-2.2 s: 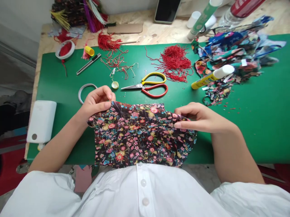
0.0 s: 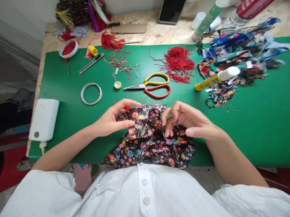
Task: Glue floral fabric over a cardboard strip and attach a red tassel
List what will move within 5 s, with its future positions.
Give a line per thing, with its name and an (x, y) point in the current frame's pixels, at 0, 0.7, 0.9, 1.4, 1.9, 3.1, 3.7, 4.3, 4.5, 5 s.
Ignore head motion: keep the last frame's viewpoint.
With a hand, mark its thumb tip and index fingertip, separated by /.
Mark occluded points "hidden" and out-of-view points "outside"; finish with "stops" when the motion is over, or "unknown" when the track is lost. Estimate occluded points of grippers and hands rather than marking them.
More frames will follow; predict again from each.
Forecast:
black floral fabric: (150, 139) (148, 145) (148, 145) (149, 141) (150, 142) (155, 123) (159, 123) (156, 123) stops
left hand: (135, 124)/(140, 108) (138, 136)/(150, 115) (138, 136)/(151, 114) (138, 129)/(145, 113) (138, 113)/(135, 116) unknown
right hand: (186, 132)/(179, 120) (154, 131)/(154, 119) (153, 126)/(153, 120) (165, 118)/(167, 122) (162, 118)/(167, 121) (180, 102)/(178, 112) (175, 111)/(182, 118) (171, 109)/(179, 117) stops

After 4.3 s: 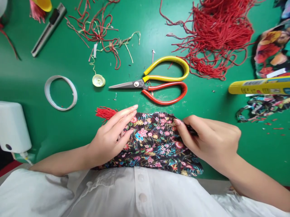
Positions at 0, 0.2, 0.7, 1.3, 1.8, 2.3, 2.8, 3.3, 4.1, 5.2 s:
black floral fabric: (152, 143) (153, 143) (152, 142) (151, 142) (151, 141) (152, 142) (146, 150) (148, 145) (153, 142) (151, 141)
left hand: (130, 129)/(142, 112) (130, 127)/(142, 110) (130, 128)/(142, 109) (131, 126)/(136, 106) (125, 129)/(128, 112) (134, 134)/(137, 119) (137, 138)/(138, 119) (136, 136)/(138, 121) (139, 140)/(141, 119) (129, 136)/(136, 120)
right hand: (177, 121)/(186, 133) (176, 120)/(186, 133) (175, 119)/(186, 131) (177, 117)/(173, 115) (176, 120)/(168, 115) (176, 121)/(169, 114) (150, 139)/(141, 122) (157, 135)/(155, 122) (175, 116)/(178, 113) (175, 118)/(165, 115)

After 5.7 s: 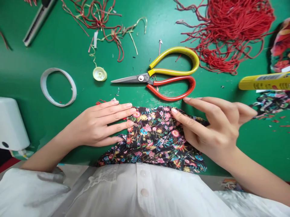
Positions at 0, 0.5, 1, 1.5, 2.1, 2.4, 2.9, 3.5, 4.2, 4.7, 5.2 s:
black floral fabric: (153, 137) (154, 139) (155, 141) (155, 143) (153, 144) (153, 145) (157, 151) (157, 149) (160, 149) stops
left hand: (122, 137)/(131, 125) (122, 135)/(129, 125) (142, 142)/(151, 114) (137, 148)/(154, 124) (136, 149)/(154, 125) (136, 148)/(154, 126) (151, 138)/(158, 130) (154, 126)/(172, 120) (161, 132)/(172, 122) (159, 133)/(176, 123) (159, 133)/(177, 122)
right hand: (181, 116)/(172, 112) (181, 119)/(178, 115) (169, 125)/(179, 113) (169, 128)/(171, 112) (164, 137)/(154, 125) (169, 135)/(158, 127) (170, 137)/(159, 129) (171, 138)/(163, 130) (185, 136)/(179, 129) stops

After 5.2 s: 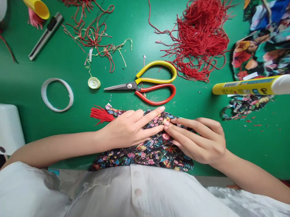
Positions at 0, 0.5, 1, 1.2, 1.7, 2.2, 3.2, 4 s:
black floral fabric: (149, 148) (146, 151) (139, 153) (135, 157) (132, 159) (126, 172) (132, 169) (136, 173)
cardboard strip with red tassel: (101, 115) (101, 115) (101, 115) (101, 115) (101, 115) (108, 115) (122, 116) (130, 120)
left hand: (149, 134)/(164, 124) (148, 131)/(158, 127) (128, 125)/(135, 120) (130, 128)/(134, 119) (126, 125)/(131, 119) (122, 139)/(127, 134) (129, 139)/(118, 143) (139, 138)/(120, 142)
right hand: (170, 136)/(166, 131) (178, 139)/(162, 125) (175, 147)/(159, 128) (154, 134)/(151, 124) (144, 123)/(134, 118) (140, 172)/(128, 138) (133, 146)/(140, 144) (136, 141)/(152, 142)

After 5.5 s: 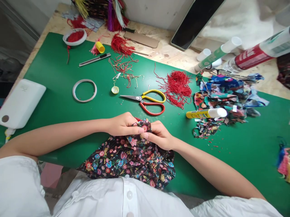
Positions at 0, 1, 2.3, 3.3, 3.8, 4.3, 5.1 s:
left hand: (145, 131)/(126, 129) (143, 132)/(127, 135) (141, 136)/(127, 132) (140, 139)/(129, 136) (139, 139)/(128, 135) (140, 135)/(129, 134) (141, 139)/(131, 137)

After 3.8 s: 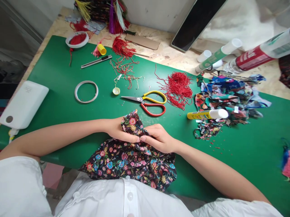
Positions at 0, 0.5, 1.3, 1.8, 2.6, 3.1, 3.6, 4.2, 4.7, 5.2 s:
left hand: (140, 140)/(129, 136) (141, 136)/(131, 134) (142, 140)/(132, 138) (141, 141)/(133, 138) (141, 141)/(133, 137) (141, 140)/(132, 137) (142, 138)/(134, 135) (145, 137)/(140, 135) (139, 139)/(140, 135) (143, 129)/(143, 123)
right hand: (140, 136)/(149, 142) (141, 134)/(151, 141) (142, 133)/(152, 141) (142, 134)/(149, 143) (144, 130)/(154, 138) (142, 130)/(153, 138) (142, 127)/(151, 137) (145, 127)/(156, 136) (144, 133)/(156, 141) (149, 131)/(160, 135)

